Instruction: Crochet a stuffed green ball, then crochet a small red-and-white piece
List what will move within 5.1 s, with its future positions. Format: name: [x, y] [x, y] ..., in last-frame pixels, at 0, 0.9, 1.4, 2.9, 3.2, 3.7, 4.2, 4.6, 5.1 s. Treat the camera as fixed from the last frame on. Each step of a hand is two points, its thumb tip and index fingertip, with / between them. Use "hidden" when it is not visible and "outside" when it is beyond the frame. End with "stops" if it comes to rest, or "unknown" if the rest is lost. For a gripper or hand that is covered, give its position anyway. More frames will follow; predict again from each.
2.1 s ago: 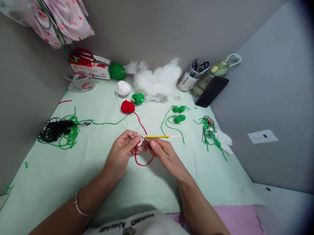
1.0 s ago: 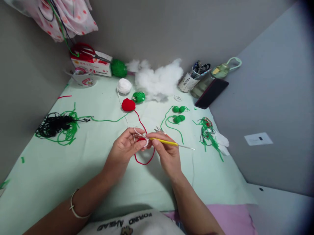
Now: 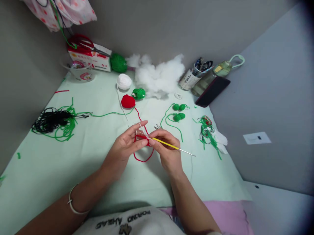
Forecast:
yellow crochet hook: [167, 144] [153, 161] [134, 150] [127, 147] [128, 148] [129, 149] [129, 149] [133, 156] [168, 138]
small red-and-white crochet piece: [144, 138] [144, 137] [140, 135] [139, 134] [140, 136] [142, 139] [139, 134] [142, 135] [145, 136]
small orange thread snips: [160, 129] [160, 129] [160, 129] [152, 138] [152, 138] [151, 139] [170, 128] [163, 127] [163, 127]
left hand: [149, 138]/[147, 122] [145, 136]/[142, 120] [143, 133]/[142, 123] [139, 129]/[140, 120] [141, 131]/[142, 121] [143, 132]/[143, 122] [139, 131]/[142, 124] [141, 134]/[140, 130] [150, 138]/[144, 119]
right hand: [148, 139]/[150, 137] [149, 146]/[142, 142] [150, 146]/[137, 140] [154, 140]/[149, 142] [153, 139]/[149, 145] [153, 139]/[147, 145] [164, 130]/[171, 116] [136, 151]/[126, 148] [164, 137]/[155, 131]

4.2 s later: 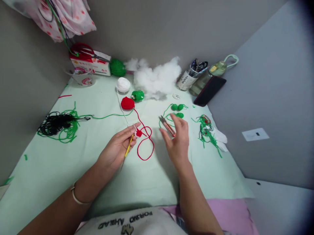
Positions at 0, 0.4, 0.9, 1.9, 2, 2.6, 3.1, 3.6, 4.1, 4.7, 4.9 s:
yellow crochet hook: [129, 148] [133, 154] [165, 136] [176, 136] [175, 140] [174, 145] [169, 136] [173, 135] [174, 130] [169, 151] [164, 159]
small red-and-white crochet piece: [138, 133] [141, 134] [144, 135] [161, 140] [158, 143] [152, 136] [150, 135] [147, 135] stops
small orange thread snips: [167, 127] [160, 125] stops
left hand: [138, 130]/[141, 124] [140, 133]/[139, 129] [148, 136]/[143, 119] [107, 111]/[120, 107] [131, 110]/[152, 110] [157, 138]/[156, 124] [150, 131]/[153, 125] [149, 133]/[148, 121] [149, 133]/[149, 123] [147, 135]/[144, 120] [149, 134]/[150, 123]
right hand: [163, 129]/[168, 115] [136, 149]/[126, 147] [161, 135]/[152, 130] [161, 134]/[164, 132] [158, 138]/[161, 134] [157, 135]/[156, 132] [155, 132]/[154, 129] [159, 132]/[154, 129] [164, 129]/[159, 131] [153, 142]/[145, 136] [152, 143]/[144, 137]

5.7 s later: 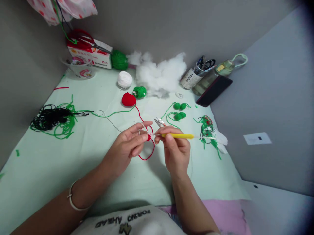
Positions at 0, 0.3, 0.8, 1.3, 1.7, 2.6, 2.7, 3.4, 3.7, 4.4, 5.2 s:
yellow crochet hook: [179, 136] [161, 158] [179, 137] [184, 144] [183, 149] [181, 134] [180, 132] [179, 140] [175, 148] [181, 146] [183, 135]
right hand: [166, 134]/[160, 133] [153, 142]/[147, 135] [162, 134]/[158, 131] [167, 140]/[159, 136] [162, 141]/[155, 135] [167, 133]/[159, 132] [170, 132]/[162, 132] [164, 136]/[157, 135] [161, 138]/[154, 134] [162, 141]/[155, 136] [172, 133]/[164, 132]

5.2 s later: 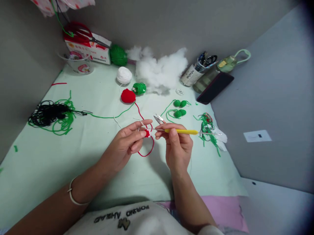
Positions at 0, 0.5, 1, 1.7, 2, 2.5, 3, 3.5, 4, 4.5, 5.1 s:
yellow crochet hook: [183, 131] [181, 128] [181, 145] [183, 133] [180, 129] [169, 155] [161, 156] [181, 128] [186, 143] [173, 144] [182, 132]
right hand: [171, 129]/[164, 128] [173, 127]/[163, 129] [162, 137]/[155, 132] [168, 130]/[159, 131] [170, 128]/[161, 129] [156, 140]/[149, 135] [154, 139]/[147, 133] [169, 128]/[161, 129] [166, 136]/[158, 133] [159, 135]/[153, 130] [169, 131]/[160, 131]

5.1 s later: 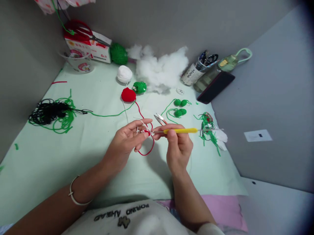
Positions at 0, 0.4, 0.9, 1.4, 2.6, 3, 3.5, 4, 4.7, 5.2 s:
yellow crochet hook: [183, 131] [187, 139] [183, 138] [178, 133] [181, 134] [188, 137] [183, 127] [182, 150] [173, 145] [178, 133]
right hand: [169, 130]/[161, 130] [169, 134]/[161, 130] [166, 132]/[159, 129] [163, 132]/[158, 130] [166, 131]/[160, 131] [167, 133]/[162, 129] [173, 127]/[165, 129] [161, 140]/[153, 134] [156, 136]/[149, 131] [162, 130]/[157, 129]

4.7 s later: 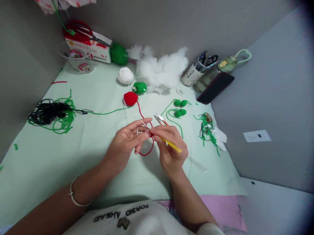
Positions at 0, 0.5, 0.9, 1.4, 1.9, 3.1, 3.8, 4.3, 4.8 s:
yellow crochet hook: [172, 146] [178, 134] [184, 130] [157, 161] [174, 144] [179, 155] [185, 133] [175, 164] [182, 146]
left hand: [153, 132]/[153, 120] [153, 133]/[155, 122] [150, 132]/[152, 122] [152, 133]/[153, 121] [151, 133]/[150, 118] [148, 132]/[148, 122] [151, 133]/[151, 123] [148, 132]/[148, 124] [148, 131]/[151, 121]
right hand: [156, 137]/[149, 132] [162, 130]/[157, 129] [172, 130]/[164, 130] [151, 141]/[143, 137] [155, 137]/[149, 132] [160, 143]/[153, 139] [170, 131]/[163, 131] [157, 146]/[150, 140] [162, 139]/[155, 135]

